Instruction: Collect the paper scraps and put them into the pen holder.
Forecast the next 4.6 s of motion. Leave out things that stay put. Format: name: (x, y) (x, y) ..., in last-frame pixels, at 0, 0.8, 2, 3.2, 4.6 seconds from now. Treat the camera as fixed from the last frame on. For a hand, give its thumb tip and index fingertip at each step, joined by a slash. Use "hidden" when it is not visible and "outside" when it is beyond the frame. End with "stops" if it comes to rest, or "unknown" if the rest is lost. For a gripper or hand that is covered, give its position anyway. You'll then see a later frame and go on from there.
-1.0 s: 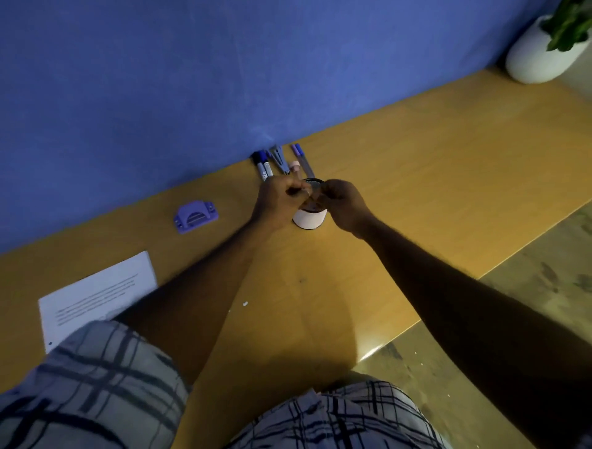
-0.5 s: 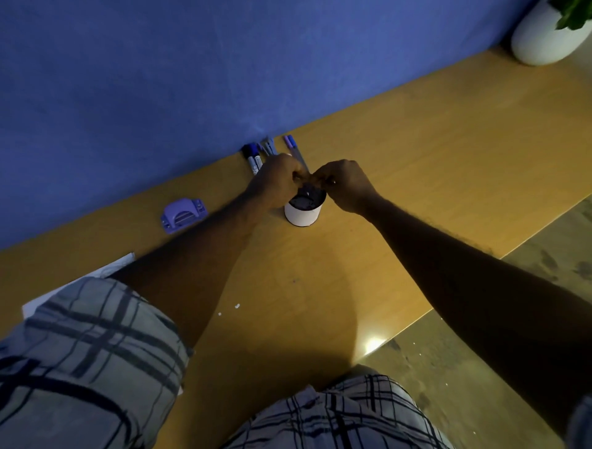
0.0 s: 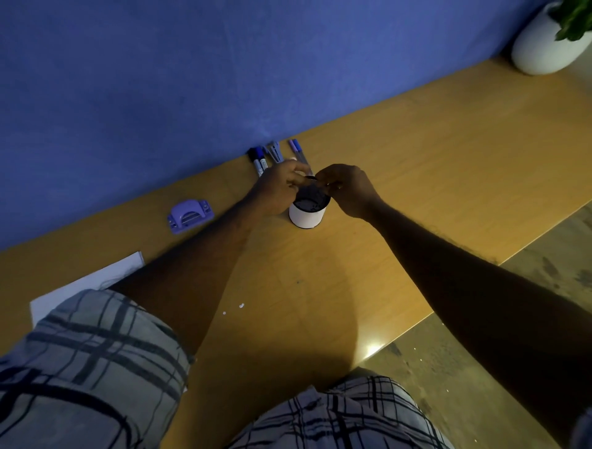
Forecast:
tiny white paper scrap: (224, 313) (224, 313) (220, 316) (216, 303) (299, 191)
tiny white paper scrap: (242, 305) (242, 305) (240, 306) (266, 277) (318, 186)
left hand: (292, 189)/(305, 169) (229, 196)/(264, 208) (221, 312)/(221, 308) (217, 298)/(218, 306) (298, 193)/(300, 181)
right hand: (331, 189)/(320, 180) (308, 197)/(290, 216) (242, 309)/(245, 298) (266, 280)/(263, 285) (331, 187)/(320, 185)

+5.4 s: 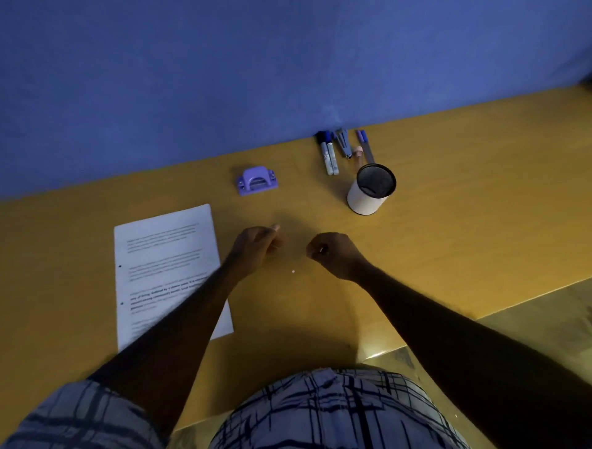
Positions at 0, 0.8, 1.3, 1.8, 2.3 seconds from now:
tiny white paper scrap: (293, 271) (294, 271) (322, 239) (374, 179) hidden
left hand: (276, 226)/(282, 241) (266, 250)/(262, 248) (275, 252)/(274, 248) (303, 223)/(298, 220) (313, 217)/(306, 213)
right hand: (312, 254)/(309, 252) (292, 270)/(296, 269) (322, 236)/(324, 243) (378, 177)/(378, 178) (379, 178)/(384, 171)

